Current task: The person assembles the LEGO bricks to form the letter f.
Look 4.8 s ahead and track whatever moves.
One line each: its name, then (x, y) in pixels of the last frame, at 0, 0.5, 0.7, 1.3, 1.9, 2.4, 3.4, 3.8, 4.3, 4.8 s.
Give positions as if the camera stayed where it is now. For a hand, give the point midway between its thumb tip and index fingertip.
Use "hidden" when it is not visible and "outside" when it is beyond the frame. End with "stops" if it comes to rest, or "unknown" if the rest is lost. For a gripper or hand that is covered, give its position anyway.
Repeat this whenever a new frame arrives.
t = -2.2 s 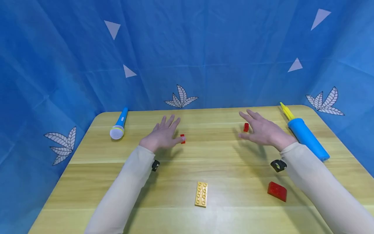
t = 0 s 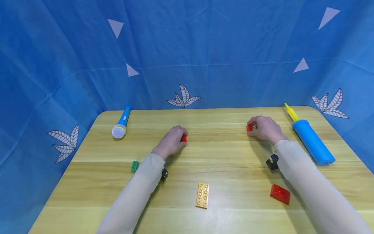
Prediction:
small red brick: (184, 138) (184, 139) (184, 139) (185, 139) (186, 140) (187, 141) (195, 142) (199, 144) (201, 145) (201, 146)
small red brick: (250, 128) (249, 128) (248, 128) (241, 127) (234, 127) (229, 129) (219, 132) (214, 136) (209, 139) (204, 142)
left hand: (189, 139) (188, 140) (188, 141) (188, 141) (189, 141) (191, 142) (199, 144) (202, 146) (204, 148) (205, 150)
right hand: (248, 129) (247, 129) (245, 129) (239, 129) (233, 129) (228, 130) (219, 136) (214, 139) (209, 142) (204, 145)

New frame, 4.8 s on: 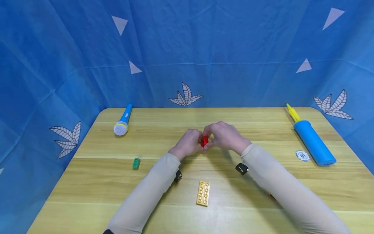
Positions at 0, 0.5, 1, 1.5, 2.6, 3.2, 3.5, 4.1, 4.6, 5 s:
right hand: (205, 144) (205, 146) (204, 146) (204, 146) (205, 146) (204, 146) (205, 148) (211, 151) (209, 183) (205, 191)

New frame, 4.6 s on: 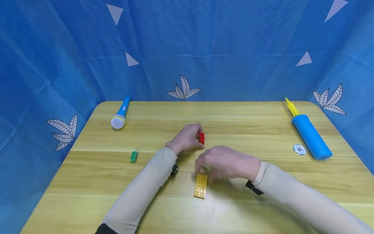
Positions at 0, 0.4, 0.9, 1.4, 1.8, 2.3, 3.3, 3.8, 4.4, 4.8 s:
yellow studded plate: (200, 186) (200, 186) (201, 186) (200, 187) (202, 181) (209, 163) (212, 137) (205, 136) stops
right hand: (206, 177) (203, 185) (202, 184) (201, 186) (204, 182) (211, 165) (214, 139) (205, 139) stops

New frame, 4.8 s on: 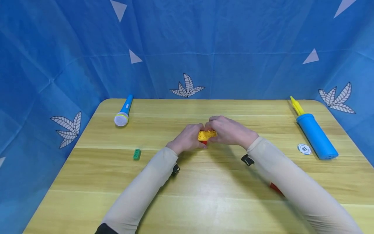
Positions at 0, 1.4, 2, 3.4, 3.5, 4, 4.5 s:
small red brick: (205, 143) (205, 143) (204, 143) (203, 149) (203, 151) (199, 162) hidden
small red brick: (205, 142) (205, 141) (204, 142) (203, 148) (203, 150) (199, 161) hidden
yellow studded plate: (208, 135) (208, 136) (208, 136) (206, 142) (207, 144) (203, 155) (206, 172)
left hand: (207, 140) (207, 139) (207, 140) (206, 146) (207, 147) (202, 159) (204, 175)
right hand: (209, 138) (209, 138) (208, 138) (206, 131) (206, 130) (201, 131) (189, 135)

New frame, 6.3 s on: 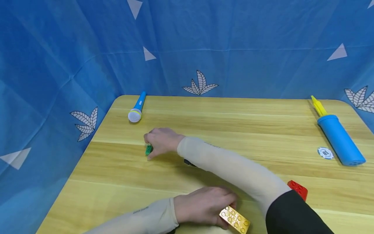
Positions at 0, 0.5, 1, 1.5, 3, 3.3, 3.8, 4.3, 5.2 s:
yellow studded plate: (235, 220) (235, 220) (236, 219) (227, 203) (207, 147) (206, 143) stops
small green brick: (149, 150) (152, 147) (159, 142) (172, 136) (206, 121) (208, 121) (207, 127) (203, 135) (203, 136)
left hand: (229, 218) (229, 217) (232, 216) (224, 202) (206, 152) (205, 148) (205, 145) stops
right hand: (150, 152) (153, 150) (160, 146) (173, 138) (206, 123) (208, 123) (207, 130) (203, 138) (203, 139)

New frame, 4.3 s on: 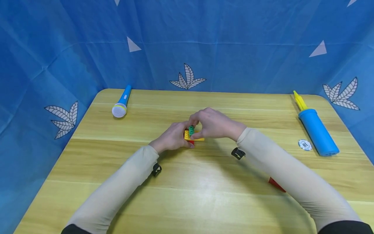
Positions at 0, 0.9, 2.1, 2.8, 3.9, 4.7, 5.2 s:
right hand: (192, 134) (192, 134) (193, 136) (204, 132) (255, 158) (279, 183) (278, 183)

